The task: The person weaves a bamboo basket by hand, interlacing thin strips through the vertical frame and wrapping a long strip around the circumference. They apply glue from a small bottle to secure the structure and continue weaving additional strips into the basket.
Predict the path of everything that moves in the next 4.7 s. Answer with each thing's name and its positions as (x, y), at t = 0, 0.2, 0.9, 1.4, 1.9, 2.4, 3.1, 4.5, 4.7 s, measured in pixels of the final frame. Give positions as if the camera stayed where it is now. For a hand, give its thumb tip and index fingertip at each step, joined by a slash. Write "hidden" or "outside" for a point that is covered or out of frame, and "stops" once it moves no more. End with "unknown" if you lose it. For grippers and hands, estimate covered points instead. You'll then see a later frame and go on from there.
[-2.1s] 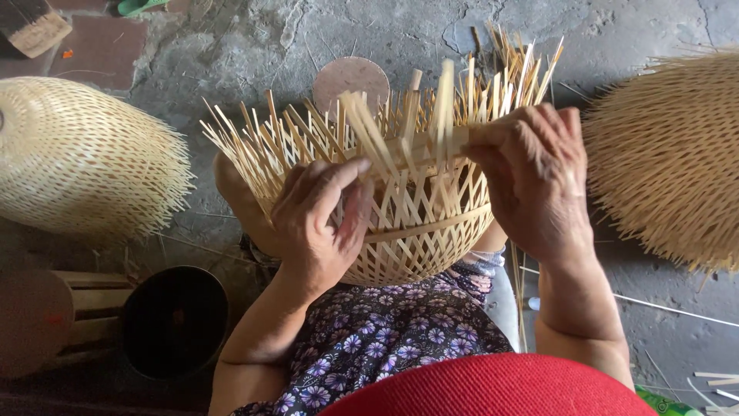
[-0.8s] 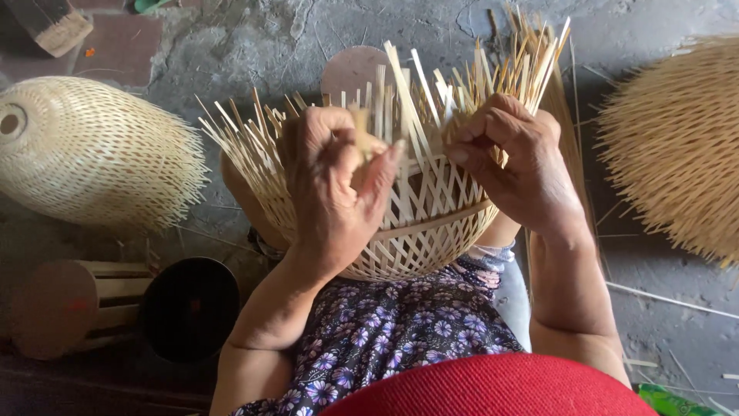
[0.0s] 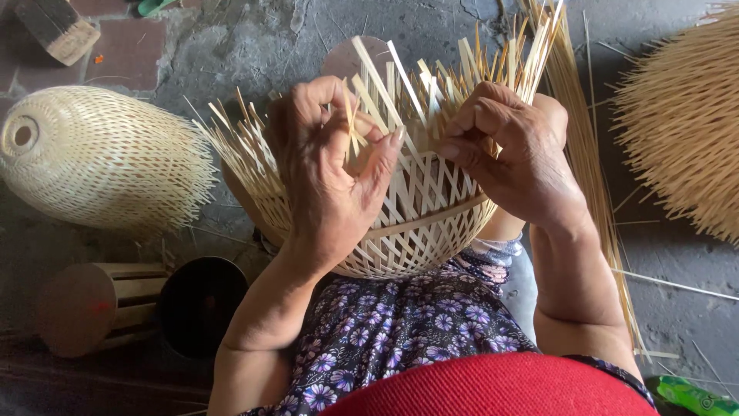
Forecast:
partly woven bamboo basket: (393, 183) (389, 183) (379, 182) (364, 188) (364, 187) (363, 186) (360, 187) (384, 187) (382, 186)
left hand: (408, 135)/(375, 135) (376, 131)/(303, 87) (369, 233)/(324, 202) (308, 165)/(295, 155) (316, 149)/(305, 148) (329, 163)/(295, 136) (326, 165)/(308, 146) (387, 142)/(372, 138) (395, 147)/(370, 108)
right hand: (437, 145)/(463, 139) (443, 143)/(466, 136) (442, 148)/(462, 141) (443, 140)/(461, 136) (448, 139)/(462, 139) (448, 134)/(465, 134) (446, 141)/(462, 142) (446, 148)/(462, 144) (442, 150)/(463, 146)

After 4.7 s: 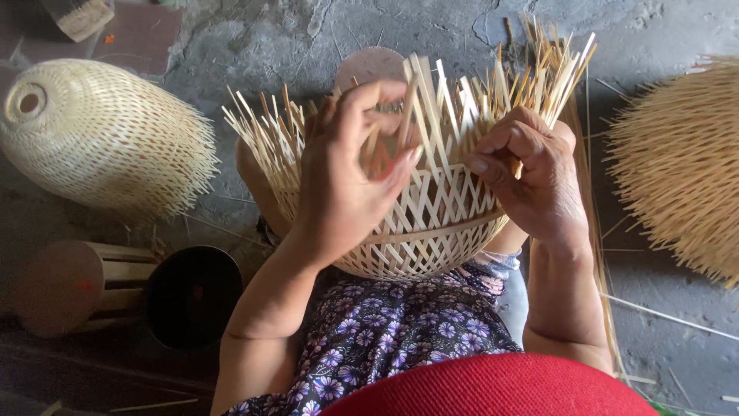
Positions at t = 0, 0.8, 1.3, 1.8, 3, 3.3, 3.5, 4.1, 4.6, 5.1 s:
partly woven bamboo basket: (404, 185) (401, 185) (402, 183) (401, 178) (419, 181) (409, 179) (409, 176) (412, 174) (415, 170) (433, 179)
left hand: (422, 147)/(404, 106) (438, 148)/(415, 104) (383, 160)/(334, 128) (389, 235)/(366, 175) (419, 191)/(430, 162) (424, 192)/(436, 159) (423, 194)/(437, 161) (426, 189)/(436, 163) (447, 245)/(431, 166) (387, 223)/(354, 164)
right hand: (464, 155)/(486, 153) (460, 161)/(479, 156) (462, 156)/(481, 152) (460, 150)/(485, 151) (438, 156)/(444, 140) (503, 170)/(504, 168) (517, 181)/(515, 175) (446, 172)/(462, 158) (514, 213)/(538, 121) (524, 205)/(544, 125)

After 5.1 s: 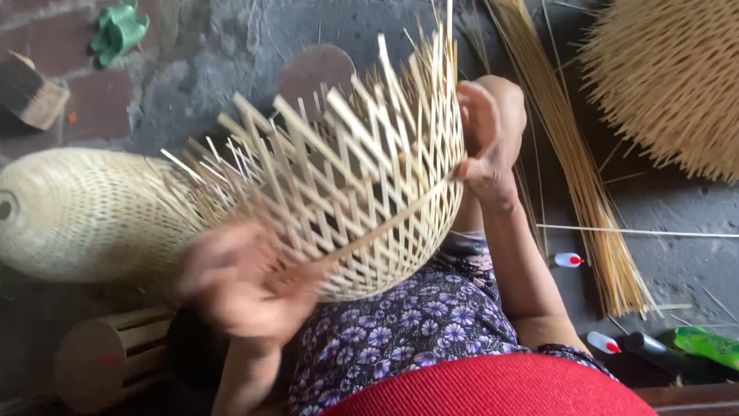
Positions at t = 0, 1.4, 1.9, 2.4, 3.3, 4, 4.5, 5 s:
partly woven bamboo basket: (346, 191) (327, 204) (308, 213) (356, 189) (287, 248) (280, 246) (277, 248) (286, 245)
long flat bamboo strip: (641, 232) (641, 232) (641, 232) (641, 232) (457, 190) (430, 193) (407, 194) (384, 168)
left hand: (308, 255)/(236, 219) (282, 273)/(189, 201) (278, 295)/(196, 266) (295, 292)/(236, 280) (336, 268)/(259, 262) (337, 270)/(261, 257) (335, 268)/(257, 258) (341, 268)/(253, 257)
right hand: (459, 179)/(460, 81) (449, 183)/(465, 78) (481, 168)/(508, 101) (576, 220)/(575, 214) (344, 234)/(335, 222) (328, 224)/(324, 221) (318, 226)/(304, 223) (324, 221)/(320, 209)

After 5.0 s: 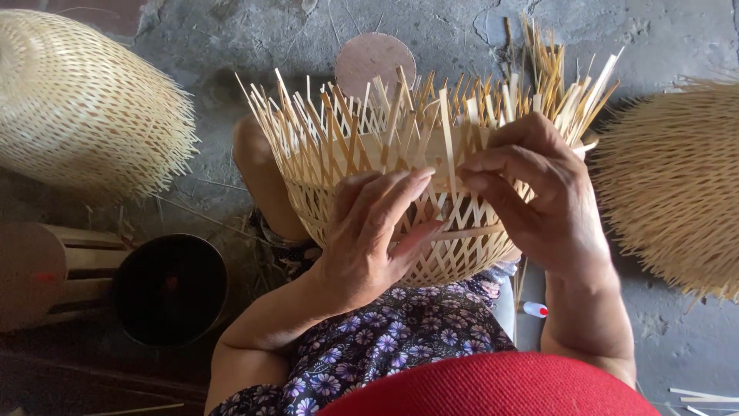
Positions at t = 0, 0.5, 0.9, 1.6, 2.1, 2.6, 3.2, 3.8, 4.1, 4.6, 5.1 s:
partly woven bamboo basket: (416, 185) (417, 187) (417, 184) (428, 186) (417, 146) (493, 187) (452, 183) (423, 176) (409, 182) stops
long flat bamboo strip: (581, 149) (616, 133) (608, 151) (607, 173) (577, 90) (662, 200) (630, 197) (618, 161) (615, 177) (614, 175) (631, 169)
small glue bottle with red nozzle: (535, 310) (535, 310) (535, 310) (535, 310) (535, 310) (606, 315) outside (646, 170) (639, 159) (534, 164) (521, 142)
left hand: (442, 230)/(415, 178) (442, 225)/(425, 185) (434, 206)/(432, 175) (432, 206)/(436, 172) (369, 213)/(351, 185) (451, 217)/(449, 196) (461, 219)/(463, 193) (416, 209)/(413, 193) (423, 211)/(421, 196) (424, 213)/(427, 205) (427, 218)/(431, 201)
right hand: (462, 178)/(470, 164) (467, 189)/(467, 177) (470, 194)/(470, 182) (560, 202)/(577, 198) (568, 248)/(587, 248) (539, 322)/(560, 324) (652, 265)/(698, 244) (519, 196)/(558, 163) (522, 210)/(562, 173) (490, 232)/(516, 189) (492, 217)/(501, 188)

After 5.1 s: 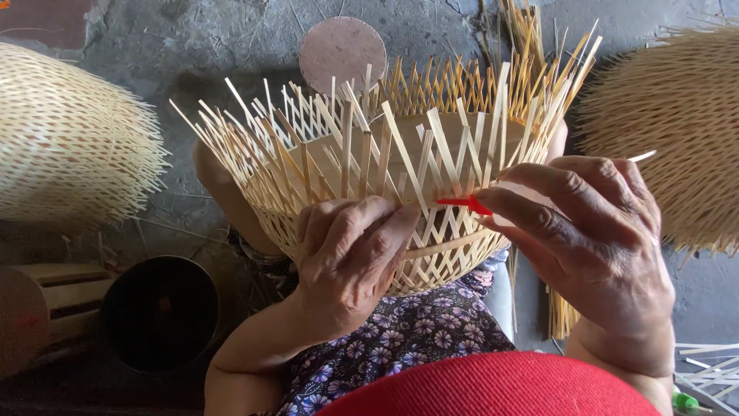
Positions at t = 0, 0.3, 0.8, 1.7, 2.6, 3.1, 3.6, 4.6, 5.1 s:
partly woven bamboo basket: (387, 191) (386, 192) (388, 192) (389, 192) (387, 194) (402, 166) (491, 198) (421, 197) (425, 199)
long flat bamboo strip: (633, 159) (489, 186) (599, 169) (646, 162) (543, 184) (496, 145) (657, 198) (623, 176) (624, 171)
small glue bottle with red nozzle: (505, 209) (505, 203) (504, 202) (502, 214) (643, 196) (572, 194) (566, 300) stops
left hand: (413, 225)/(414, 211) (413, 230)/(412, 213) (415, 232)/(412, 212) (417, 224)/(397, 207) (415, 213)/(400, 204) (336, 219)/(320, 206) (444, 206)/(432, 197) (415, 182)/(417, 157) (427, 185)/(430, 183)
right hand: (482, 220)/(489, 191) (511, 236)/(482, 191) (516, 244)/(472, 191) (504, 245)/(469, 195) (645, 226)/(691, 181) (557, 187)/(575, 180) (583, 291)/(619, 284) (473, 204)/(478, 197) (462, 177)/(470, 171)

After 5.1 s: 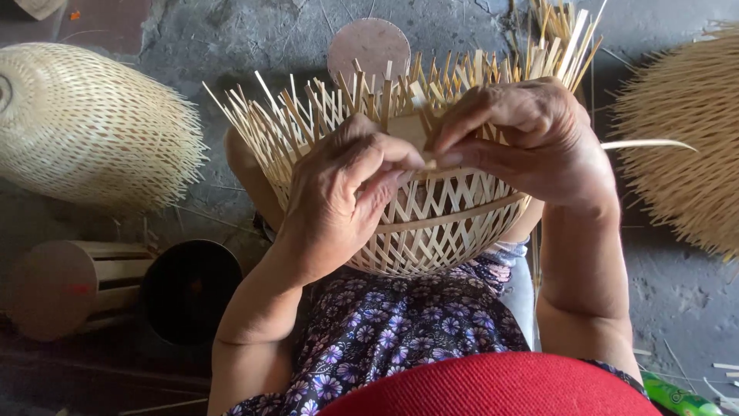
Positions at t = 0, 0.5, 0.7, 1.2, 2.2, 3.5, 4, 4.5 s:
long flat bamboo strip: (610, 146) (544, 156) (571, 140) (633, 204) (628, 258) (649, 115) (643, 124) (612, 131)
left hand: (408, 166)/(408, 163) (404, 161)/(406, 145) (412, 179)/(426, 157) (437, 184)/(432, 170) (438, 189)/(427, 179) (432, 165)/(414, 167) (436, 163)/(408, 170) (431, 162)/(410, 165)
right hand: (442, 157)/(447, 149) (541, 160)/(550, 163) (541, 175)/(544, 165) (465, 163)/(483, 144) (433, 175)/(459, 163) (488, 190)/(486, 156) (457, 181)/(468, 166) (475, 161)/(488, 146)

